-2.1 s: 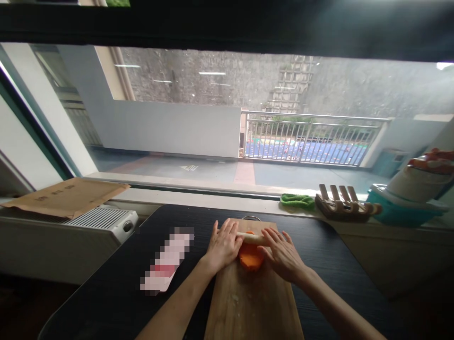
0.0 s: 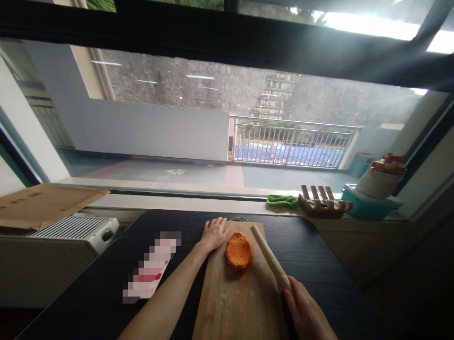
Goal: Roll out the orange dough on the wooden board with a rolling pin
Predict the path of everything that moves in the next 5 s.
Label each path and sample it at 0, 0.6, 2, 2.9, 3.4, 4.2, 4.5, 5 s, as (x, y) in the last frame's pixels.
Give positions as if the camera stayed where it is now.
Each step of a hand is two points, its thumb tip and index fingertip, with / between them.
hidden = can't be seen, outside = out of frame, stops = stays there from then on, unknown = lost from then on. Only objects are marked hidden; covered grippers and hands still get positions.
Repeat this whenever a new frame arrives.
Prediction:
wooden rolling pin: (272, 262) (269, 246) (245, 271) (247, 267) (246, 269) (247, 264) (244, 275) (245, 266)
wooden cutting board: (240, 280) hidden (254, 290) stops
orange dough: (238, 252) hidden (246, 280) stops
right hand: (287, 290)/(279, 283) (281, 268)/(275, 258) (266, 282)/(264, 265) (263, 279)/(266, 256) (264, 284)/(265, 258) (263, 271)/(264, 250) (265, 303)/(263, 268) (263, 288)/(263, 259)

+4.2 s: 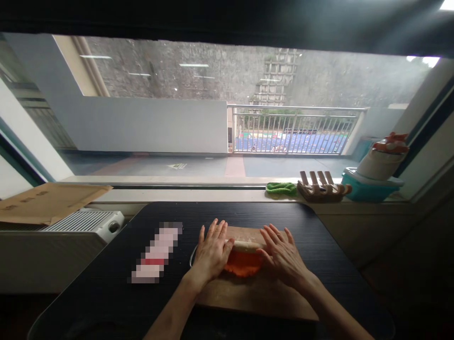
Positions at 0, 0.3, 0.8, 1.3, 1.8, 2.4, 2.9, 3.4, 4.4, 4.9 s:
wooden rolling pin: (245, 246) (241, 256) (243, 248) (246, 245) (246, 246) (240, 262) (239, 268) (239, 266) (240, 249) (241, 245)
left hand: (231, 242)/(228, 226) (227, 261)/(227, 238) (230, 251)/(226, 231) (232, 242)/(227, 225) (233, 242)/(226, 227) (223, 275)/(224, 247) (222, 285)/(223, 254) (221, 289)/(222, 257) (230, 253)/(223, 233) (231, 246)/(226, 228)
right hand: (260, 252)/(261, 233) (262, 280)/(260, 249) (260, 267)/(260, 241) (260, 255)/(261, 235) (259, 259)/(262, 238) (261, 292)/(262, 257) (262, 303)/(263, 263) (264, 298)/(263, 261) (256, 253)/(259, 233) (254, 245)/(257, 229)

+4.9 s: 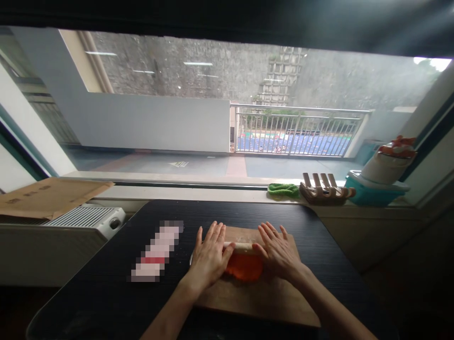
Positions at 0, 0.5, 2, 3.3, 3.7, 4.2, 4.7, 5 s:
wooden rolling pin: (242, 247) (241, 251) (243, 252) (234, 268) (234, 271) (231, 274) (231, 273) (241, 262)
left hand: (232, 248)/(227, 230) (231, 251)/(226, 231) (224, 248)/(223, 231) (220, 240)/(226, 237) (222, 239)/(227, 235) (219, 244)/(222, 235) (221, 249)/(219, 232) (229, 238)/(225, 228)
right hand: (256, 248)/(259, 231) (256, 257)/(257, 236) (266, 274)/(264, 248) (250, 319)/(252, 284) (244, 323)/(252, 285) (239, 333)/(246, 289) (243, 329)/(244, 286) (261, 278)/(261, 252)

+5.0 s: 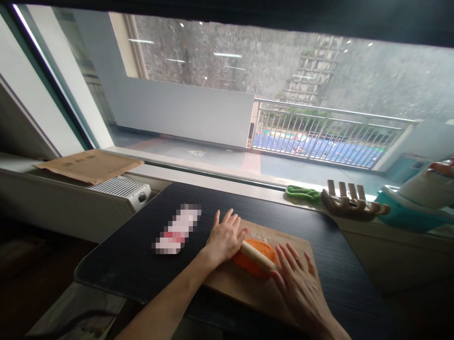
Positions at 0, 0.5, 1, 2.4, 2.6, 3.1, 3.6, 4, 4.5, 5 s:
wooden rolling pin: (255, 255) (256, 258) (255, 251) (258, 239) (256, 246) (257, 254) (253, 258) (250, 265) (250, 265) (253, 267)
left hand: (246, 229)/(242, 219) (242, 235)/(239, 222) (244, 228)/(242, 217) (247, 216)/(245, 212) (246, 227)/(243, 218) (242, 239)/(242, 225) (237, 251)/(238, 229) (234, 258)/(236, 236) (232, 268)/(235, 241) (234, 281)/(238, 252)
right hand: (274, 275)/(276, 250) (273, 276)/(275, 252) (277, 256)/(278, 241) (280, 236)/(277, 231) (277, 248)/(275, 240) (272, 268)/(273, 247) (271, 284)/(274, 255) (271, 298)/(275, 264) (271, 299)/(276, 265) (275, 285)/(276, 255)

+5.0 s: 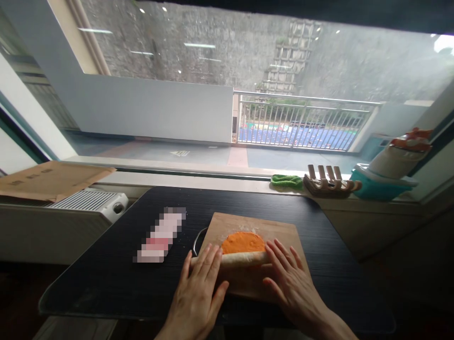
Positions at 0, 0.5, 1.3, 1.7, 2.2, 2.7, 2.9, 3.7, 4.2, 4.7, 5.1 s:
wooden rolling pin: (241, 259) (240, 250) (246, 257) (241, 254) (231, 247) (225, 245) (230, 249) (220, 245) (221, 244) (225, 241) (232, 254)
right hand: (264, 272)/(263, 243) (259, 246)/(259, 228) (265, 251)/(263, 229) (254, 233)/(253, 220) (238, 216)/(238, 211) (232, 214)/(233, 207) (238, 221)/(237, 213) (225, 214)/(227, 207) (226, 215)/(228, 209) (233, 218)/(235, 210) (253, 260)/(251, 234)

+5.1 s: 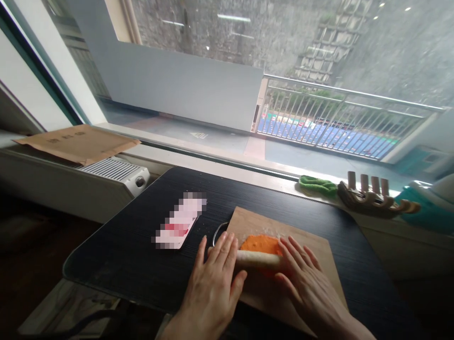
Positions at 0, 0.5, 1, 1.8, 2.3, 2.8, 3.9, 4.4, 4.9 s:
wooden rolling pin: (255, 260) (256, 256) (259, 255) (256, 266) (258, 261) (264, 255) (267, 245) (267, 251) (269, 242)
left hand: (243, 269)/(242, 239) (243, 243)/(239, 224) (247, 233)/(243, 219) (241, 247)/(238, 222) (244, 242)/(240, 218) (249, 232)/(246, 212) (258, 219)/(253, 204) (259, 222)/(255, 207) (261, 218)/(258, 204)
right hand: (277, 271)/(277, 241) (270, 294)/(281, 256) (269, 294)/(283, 259) (264, 317)/(280, 279) (269, 307)/(283, 271) (274, 288)/(286, 255) (281, 256)/(284, 233) (281, 262)/(284, 236) (285, 250)/(283, 232)

